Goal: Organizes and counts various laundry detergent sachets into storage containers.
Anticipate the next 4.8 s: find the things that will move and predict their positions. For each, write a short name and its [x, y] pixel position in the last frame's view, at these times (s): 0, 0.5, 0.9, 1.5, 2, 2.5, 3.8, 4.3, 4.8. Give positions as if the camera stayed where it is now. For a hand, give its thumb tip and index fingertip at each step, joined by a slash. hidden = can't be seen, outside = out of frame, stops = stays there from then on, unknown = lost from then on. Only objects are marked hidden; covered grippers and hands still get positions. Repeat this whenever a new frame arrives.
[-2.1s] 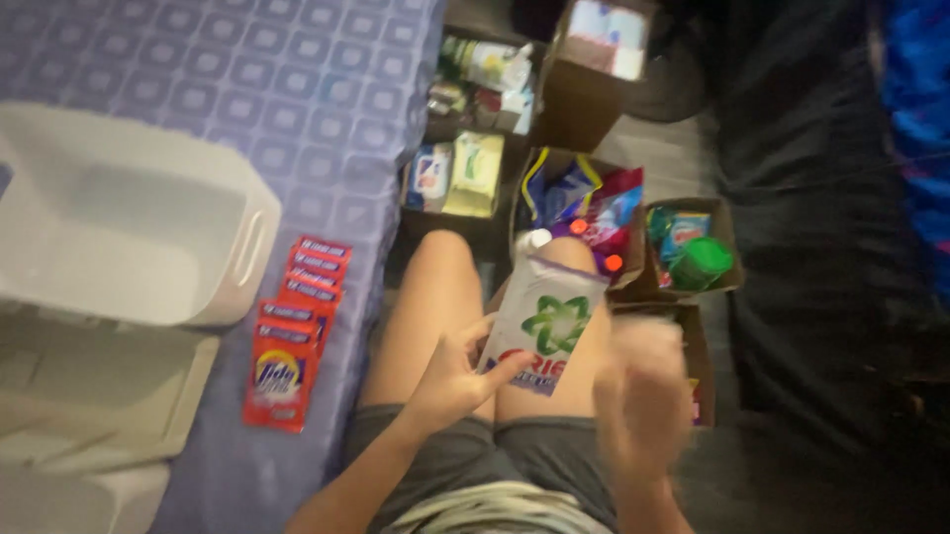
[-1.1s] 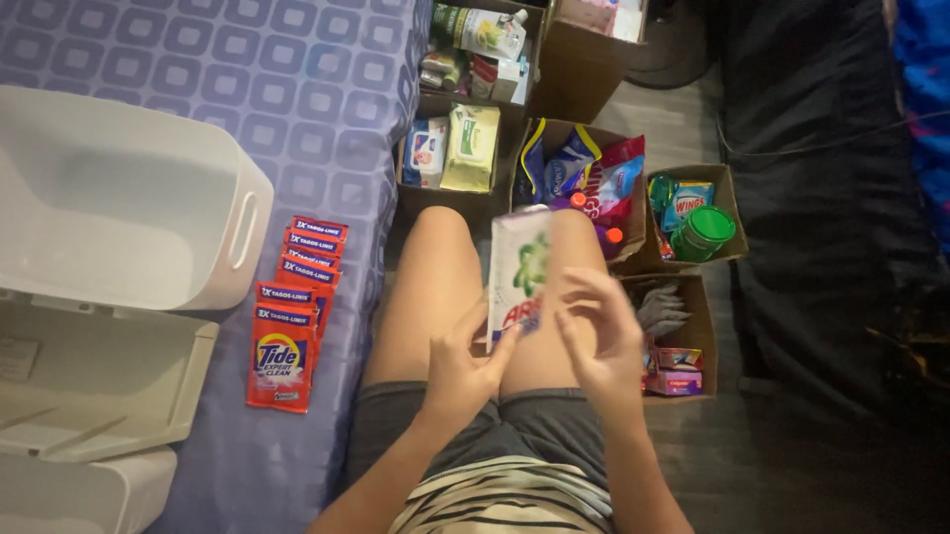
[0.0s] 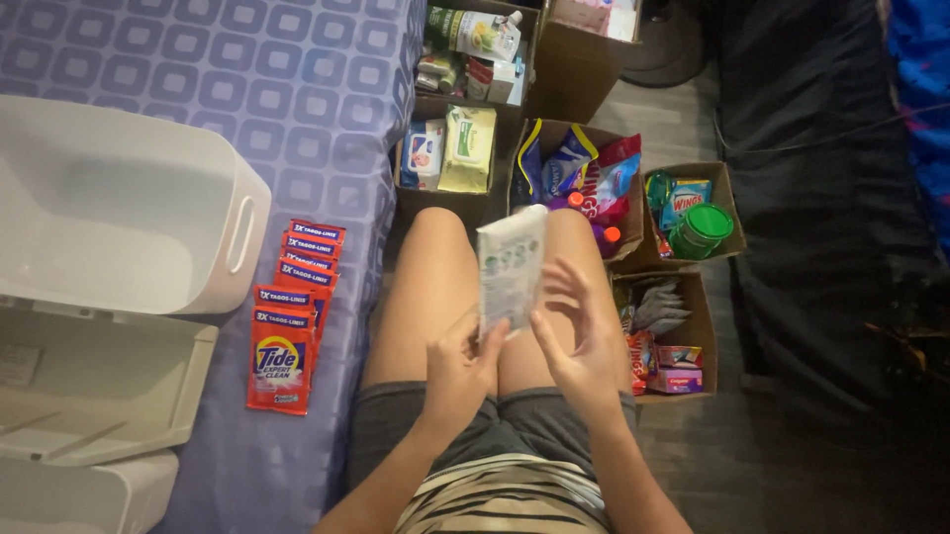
white Ariel sachet with green logo: [511, 270] [544, 280] [537, 292] [534, 282] [529, 264] [513, 271] [283, 375] [299, 350] [298, 343]
left hand: [505, 327]/[507, 310] [507, 329]/[497, 291] [513, 336]/[507, 313] [517, 335]/[510, 294] [493, 323]/[503, 294] [475, 340]/[479, 309] [304, 408]/[219, 380] [313, 376]/[234, 348] [316, 364]/[227, 343]
right hand: [533, 314]/[559, 261] [553, 316]/[545, 292] [549, 320]/[540, 294] [542, 317]/[541, 291] [528, 333]/[529, 278] [532, 326]/[520, 288] [334, 348]/[326, 337] [335, 308]/[328, 283] [326, 324]/[324, 271]

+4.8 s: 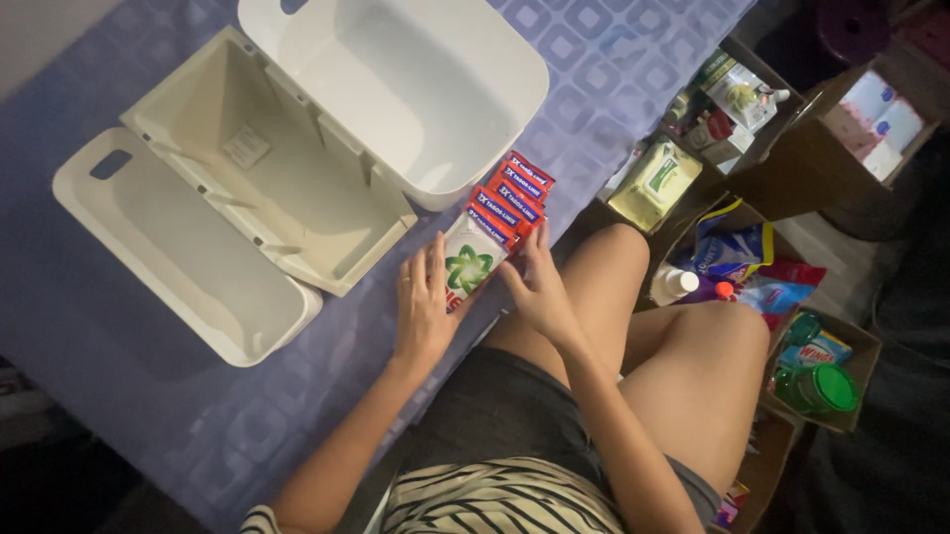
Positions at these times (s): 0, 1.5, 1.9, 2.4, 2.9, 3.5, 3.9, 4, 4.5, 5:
white Ariel sachet with green logo: [468, 266] [497, 263] stops
white Ariel sachet with green logo: hidden hidden hidden hidden hidden [843, 459] [899, 462] [885, 448] [851, 348] [761, 349]
left hand: [480, 294]/[433, 233] [691, 343]/[701, 317] [785, 388]/[803, 369] [810, 419]/[827, 404] [816, 428]/[835, 417] [825, 432]/[840, 419] [867, 446]/[893, 398] [832, 442]/[845, 410] [777, 412]/[831, 364] [738, 391]/[735, 333]
right hand: [504, 265]/[529, 220] [785, 376]/[723, 346] [806, 431]/[778, 416] [726, 434]/[743, 433] [701, 419]/[714, 433] [850, 482]/[855, 473] [944, 511]/[938, 491] outside [777, 407]/[831, 375] [760, 388]/[757, 357]

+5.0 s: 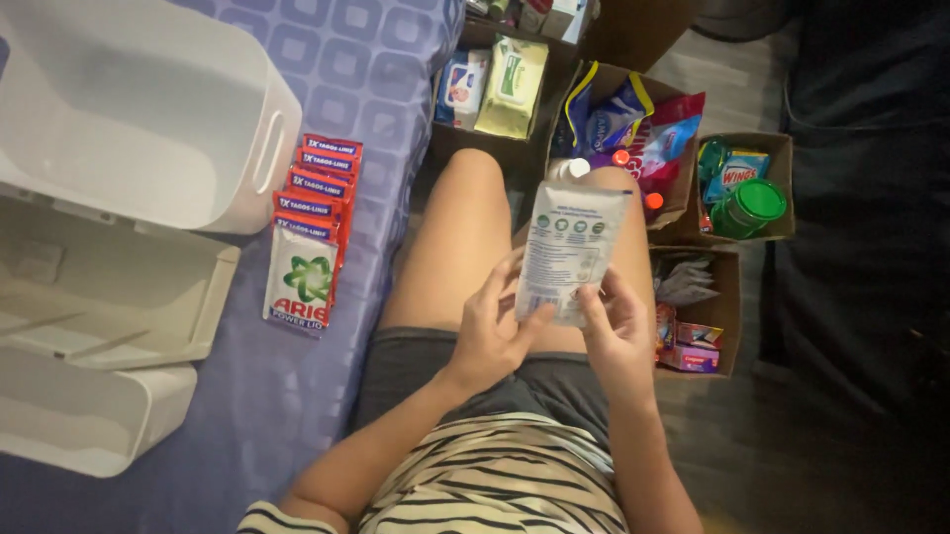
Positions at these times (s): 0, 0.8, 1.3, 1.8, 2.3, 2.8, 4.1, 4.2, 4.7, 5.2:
white Ariel sachet with green logo: [568, 252] [584, 247] [578, 254] [563, 259] [516, 268] [398, 292] [306, 285] [305, 277] [289, 293] [297, 297]
left hand: [550, 307]/[533, 249] [540, 312]/[550, 263] [541, 303]/[531, 263] [517, 296]/[516, 268] [493, 321]/[461, 256] [375, 307]/[349, 280] [328, 308]/[261, 275] [329, 307]/[264, 270] [329, 316]/[262, 283] [342, 312]/[283, 277]
right hand: [586, 288]/[580, 258] [561, 302]/[562, 273] [580, 290]/[585, 254] [558, 300]/[561, 279] [517, 312]/[518, 291] [420, 356]/[416, 299] [349, 331]/[337, 267] [343, 339]/[329, 265] [324, 341]/[299, 277] [390, 302]/[366, 255]

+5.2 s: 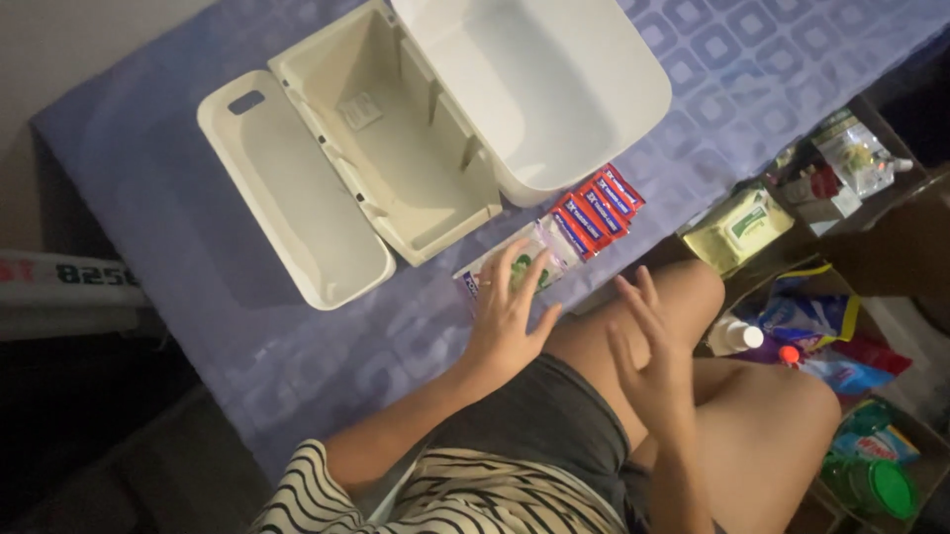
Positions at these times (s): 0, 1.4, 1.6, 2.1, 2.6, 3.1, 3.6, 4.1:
left hand: [559, 307]/[547, 249] outside outside [929, 498]/[940, 483] [867, 476]/[871, 470] [863, 466]/[863, 468] stops
right hand: [609, 329]/[625, 280] [896, 523]/[889, 444] [887, 513]/[886, 462] [781, 524]/[756, 488] [727, 490]/[725, 481] [712, 437]/[711, 431] [724, 499]/[730, 497] [740, 472]/[744, 462]

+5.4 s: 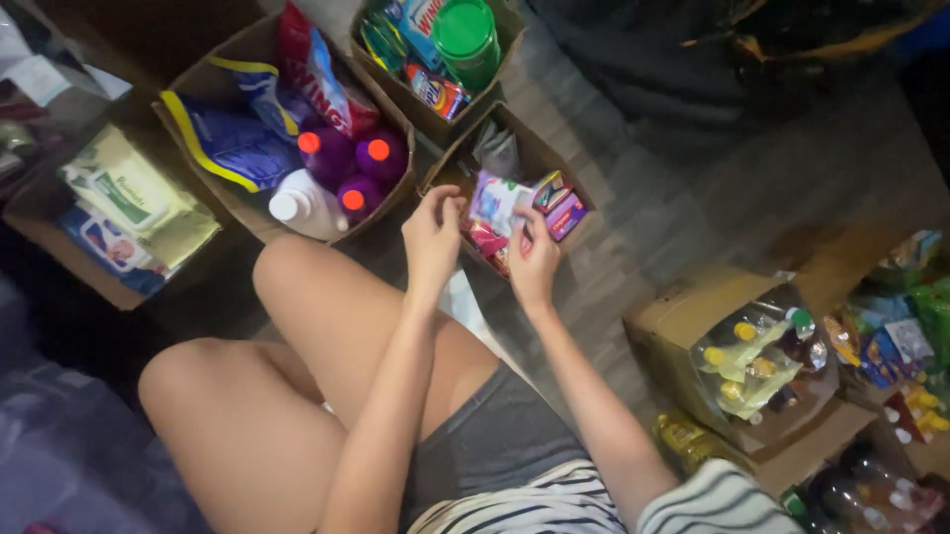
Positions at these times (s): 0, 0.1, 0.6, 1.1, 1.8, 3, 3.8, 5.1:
white and lilac Ariel sachet: [500, 205] [490, 220] [430, 319] [393, 355] [376, 394] [340, 409] [276, 427] outside
left hand: [449, 201]/[452, 190] [447, 218]/[444, 197] [403, 395]/[388, 365] [382, 493]/[367, 452] outside/[338, 505] outside outside outside
right hand: [517, 225]/[518, 208] [516, 239]/[513, 223] [455, 317]/[468, 277] [381, 446]/[362, 402] [339, 514]/[319, 481] outside/[287, 491] outside outside

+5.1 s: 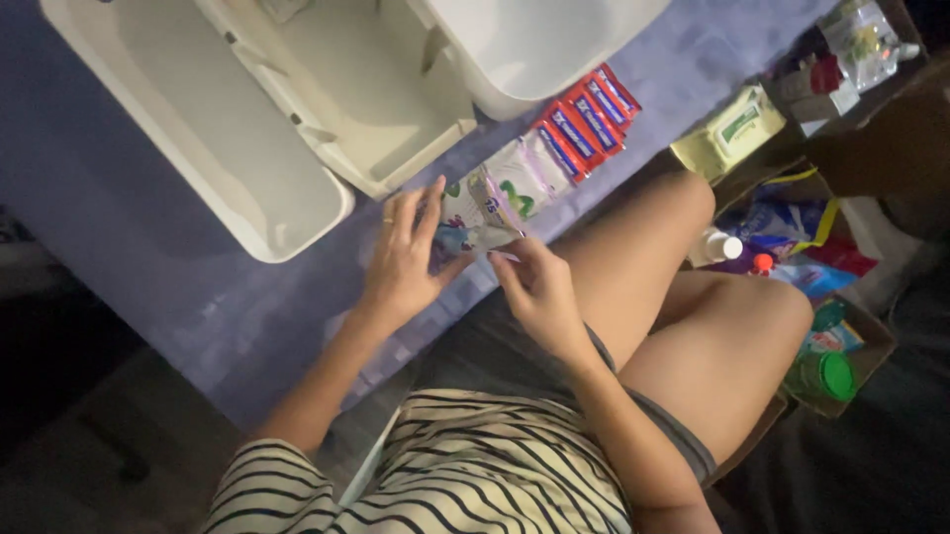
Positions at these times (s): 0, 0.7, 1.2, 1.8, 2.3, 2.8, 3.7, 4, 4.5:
white and lilac Ariel sachet: [472, 220] [488, 209] [503, 209] [487, 197] [468, 217] [468, 217] hidden hidden hidden
small pale detergent sachet: hidden hidden hidden hidden hidden hidden hidden [704, 398] [714, 420]
left hand: [472, 259]/[440, 178] [490, 249]/[447, 176] [508, 250]/[461, 172] [559, 270]/[517, 180] [786, 403]/[813, 322] [814, 490]/[843, 425] [810, 412]/[810, 392] [804, 405]/[796, 390] [801, 404]/[791, 393]
right hand: [497, 259]/[499, 231] [550, 244]/[551, 207] [558, 241]/[560, 206] [596, 248]/[603, 211] [806, 346]/[744, 258] outside/[907, 352] [715, 404]/[725, 403] [696, 382]/[708, 387] [707, 419]/[713, 423]

